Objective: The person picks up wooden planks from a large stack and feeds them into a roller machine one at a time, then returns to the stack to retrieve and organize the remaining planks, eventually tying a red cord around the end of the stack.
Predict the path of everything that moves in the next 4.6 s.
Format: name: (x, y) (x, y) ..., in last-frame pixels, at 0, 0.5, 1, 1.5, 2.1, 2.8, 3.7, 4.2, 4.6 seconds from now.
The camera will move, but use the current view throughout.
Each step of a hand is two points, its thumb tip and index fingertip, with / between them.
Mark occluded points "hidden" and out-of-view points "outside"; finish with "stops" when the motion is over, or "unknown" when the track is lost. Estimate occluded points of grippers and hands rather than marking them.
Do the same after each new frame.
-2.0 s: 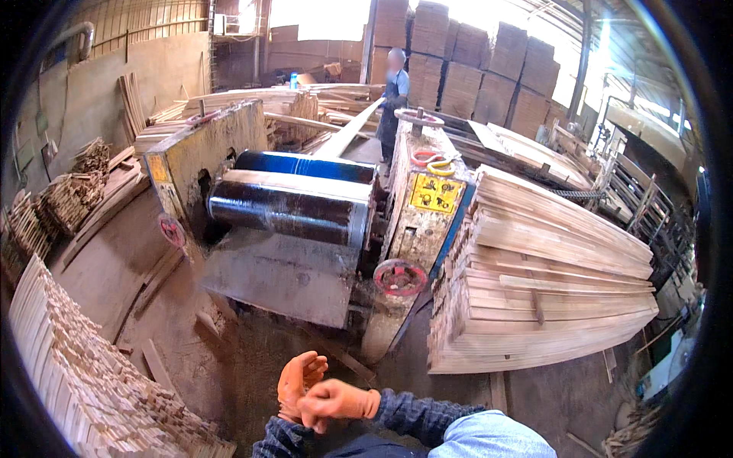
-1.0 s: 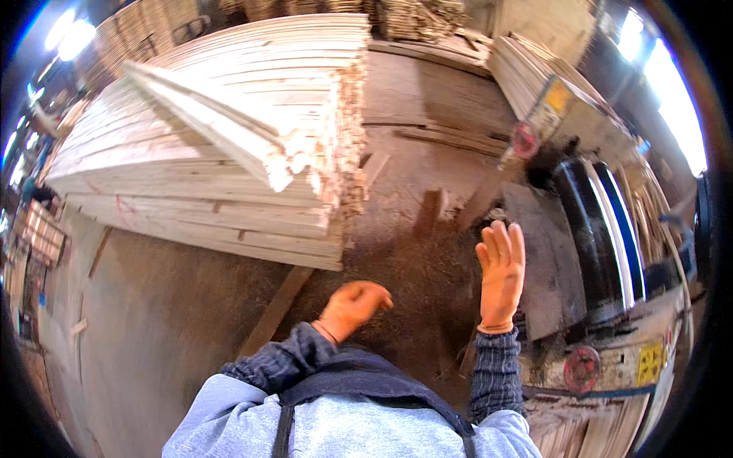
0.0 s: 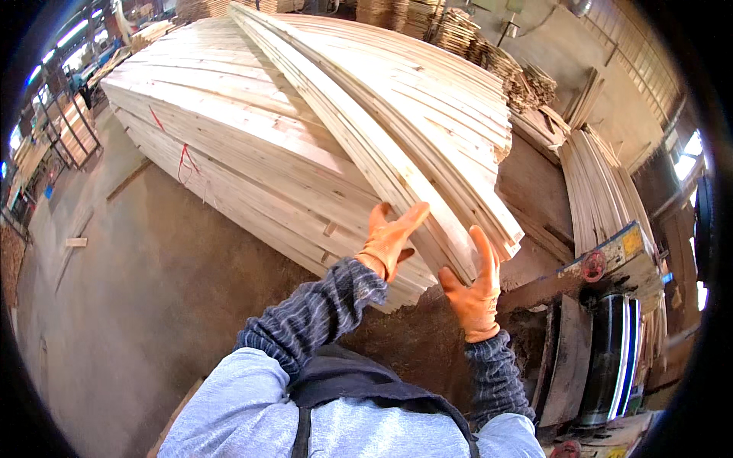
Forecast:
bundle of long wooden strips: (349, 132) (354, 128) (325, 150) (340, 169) (470, 342) (504, 356) (506, 363) (519, 359) (537, 358)
left hand: (428, 204)/(387, 204) (388, 178)/(406, 189) (418, 256)/(429, 242) (341, 223)/(368, 200) (289, 140)/(314, 123) (323, 280)/(346, 262) (408, 336)/(410, 328) (433, 335)/(437, 325) (432, 331)/(439, 321)
right hand: (448, 270)/(476, 230) (457, 265)/(477, 222) (348, 168)/(364, 156) (428, 350)/(452, 296) (489, 408)/(517, 370) (512, 377)/(519, 348) (487, 362)/(493, 348) (529, 362)/(535, 345) (492, 360)/(504, 335)

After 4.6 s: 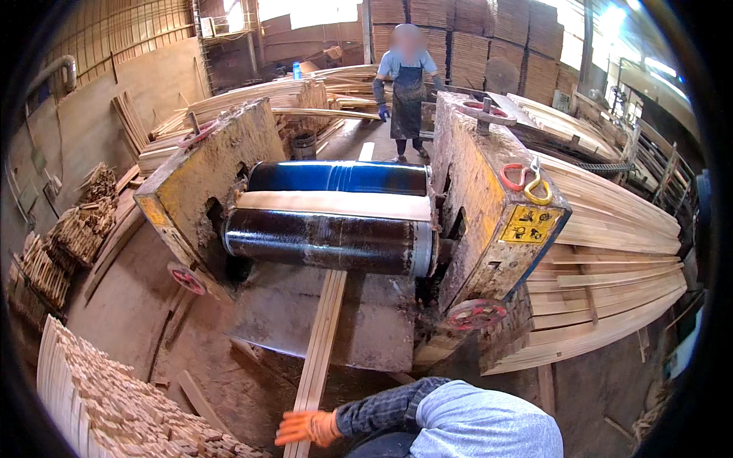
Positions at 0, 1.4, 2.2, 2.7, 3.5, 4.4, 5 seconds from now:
bundle of long wooden strips: (320, 349) (326, 339) (328, 298) (327, 286) (276, 339) stops
left hand: outside outside (296, 420)/(296, 406) (292, 385)/(267, 372) (438, 443)/(433, 407) outside/(362, 440) outside
right hand: (312, 438)/(274, 440) (319, 422)/(290, 426) (217, 366)/(170, 345) (388, 408)/(373, 386) (375, 407)/(359, 388) (383, 439)/(373, 418) (642, 417)/(629, 416)

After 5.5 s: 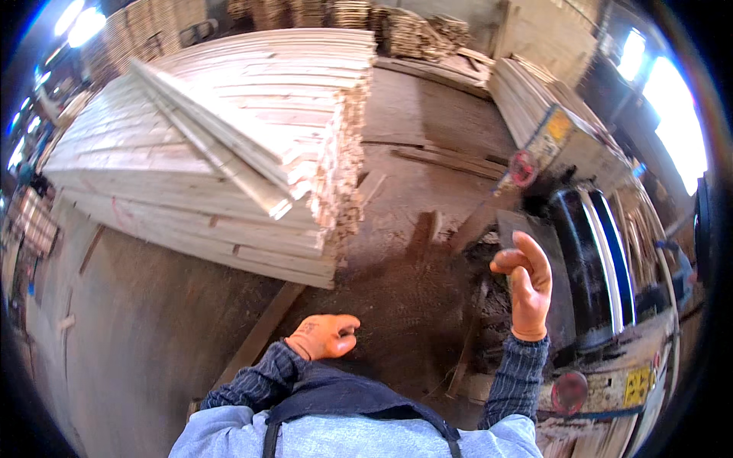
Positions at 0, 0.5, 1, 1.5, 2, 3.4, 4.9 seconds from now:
bundle of long wooden strips: (212, 140) (190, 131) (177, 118) (153, 134) (161, 162) (318, 273) (434, 287)
left hand: (355, 340)/(356, 324) (238, 214)/(225, 187) (244, 150)/(234, 145) (193, 141)/(212, 139) (260, 268)/(283, 255) (132, 196)/(138, 185) (277, 298)/(280, 261)
right hand: (513, 269)/(517, 236) (295, 184)/(303, 127) (309, 170)/(320, 126) (244, 236)/(246, 189) (185, 196)/(208, 164) (417, 318)/(408, 277) (465, 303)/(454, 275)

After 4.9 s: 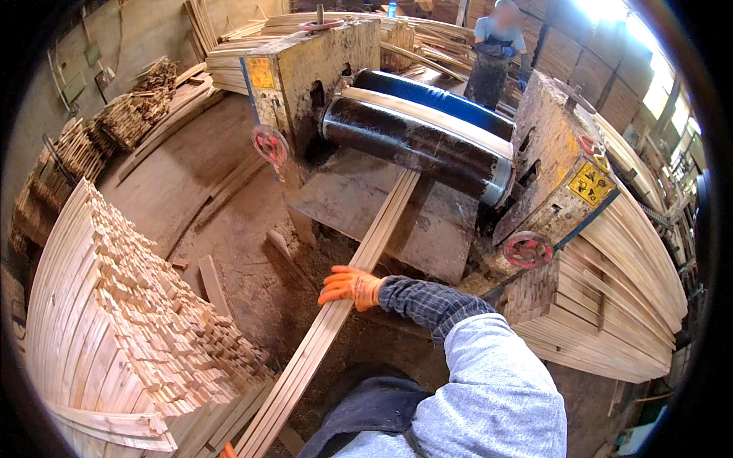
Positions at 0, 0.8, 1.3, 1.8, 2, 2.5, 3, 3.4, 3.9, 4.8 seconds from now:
bundle of long wooden strips: (315, 343) (362, 294) (382, 257) (389, 251) (400, 238) (411, 218) (412, 212) (403, 206) (391, 215) hidden
bundle of long wooden strips: (103, 427) (103, 427) (103, 427) (103, 427) (103, 427) (103, 427) (103, 427) (103, 427) (103, 427) (94, 441)
left hand: outside/(228, 443) (308, 406)/(281, 391) (248, 442)/(247, 452) (319, 422)/(303, 404) (307, 437)/(309, 430) (334, 373)/(333, 354) (292, 388)/(298, 379) (292, 398)/(293, 393) (245, 437)/(241, 428) (150, 418)/(165, 405)
right hand: (357, 303)/(321, 302) (329, 363)/(296, 360) (357, 289)/(331, 283) (337, 375)/(298, 377) (354, 346)/(324, 350) (352, 365)/(306, 358) (350, 332)/(319, 324) (369, 267)/(348, 252) (333, 349)/(322, 324) (163, 409)/(146, 375)

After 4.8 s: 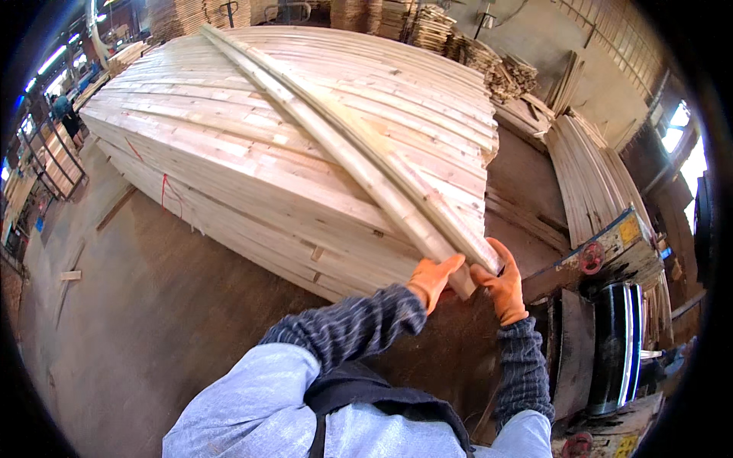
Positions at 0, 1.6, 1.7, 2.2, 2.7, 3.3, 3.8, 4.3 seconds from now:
bundle of long wooden strips: (349, 149) (315, 149) (327, 164) (324, 182) (347, 207) (447, 321) (507, 355) (515, 367)
left hand: (460, 255)/(457, 262) (404, 217)/(408, 220) (446, 287)/(440, 285) (297, 163)/(332, 143) (279, 158)/(303, 147) (226, 231)/(243, 200) (381, 358)/(392, 335) (437, 380)/(455, 348)
right hand: (473, 268)/(490, 242) (401, 183)/(387, 191) (356, 158)/(343, 173) (432, 354)/(435, 310) (479, 418)/(500, 370) (503, 375)/(512, 343) (538, 372)/(548, 339) (488, 377)/(483, 352)

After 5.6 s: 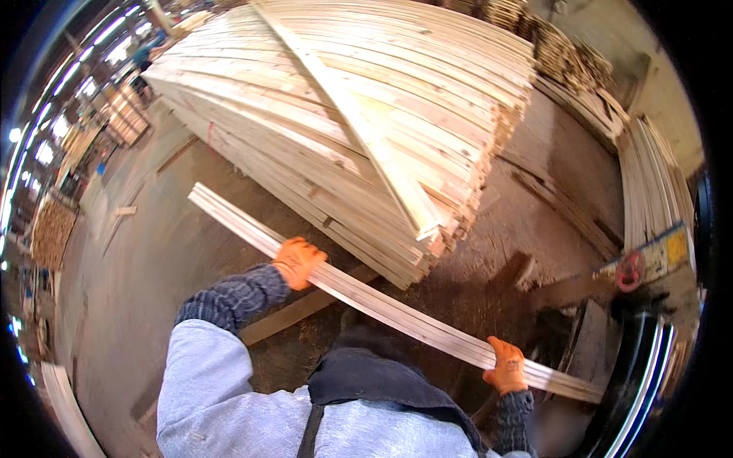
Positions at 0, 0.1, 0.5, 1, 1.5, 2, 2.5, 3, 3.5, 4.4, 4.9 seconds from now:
bundle of long wooden strips: (424, 329) (415, 322) (371, 307) (416, 325) (418, 306) (418, 306) hidden hidden hidden hidden hidden
single long wooden plank: (349, 109) (349, 109) (332, 91) (401, 79) (392, 62) stops
bundle of long wooden strips: hidden hidden (250, 129) (250, 129) (250, 129) (243, 109) (228, 109) (264, 125) (221, 124) (327, 230) (427, 336)
left hand: (310, 277)/(322, 257) (324, 284)/(339, 264) (321, 289)/(336, 254) (365, 314)/(376, 285) (328, 171)/(304, 159) (285, 116)/(280, 129) (284, 119)/(278, 118) (261, 132)/(259, 109) (307, 176)/(318, 181) (229, 174)/(253, 172) (260, 225)/(273, 227)
right hand: (484, 370)/(489, 337) (485, 345)/(492, 314) (405, 228)/(407, 184) (482, 181)/(474, 145) (432, 210)/(428, 161) (442, 235)/(430, 181) (448, 222)/(425, 167) (415, 181)/(400, 163) (235, 140)/(246, 153) (463, 347)/(464, 304) (510, 387)/(516, 356)

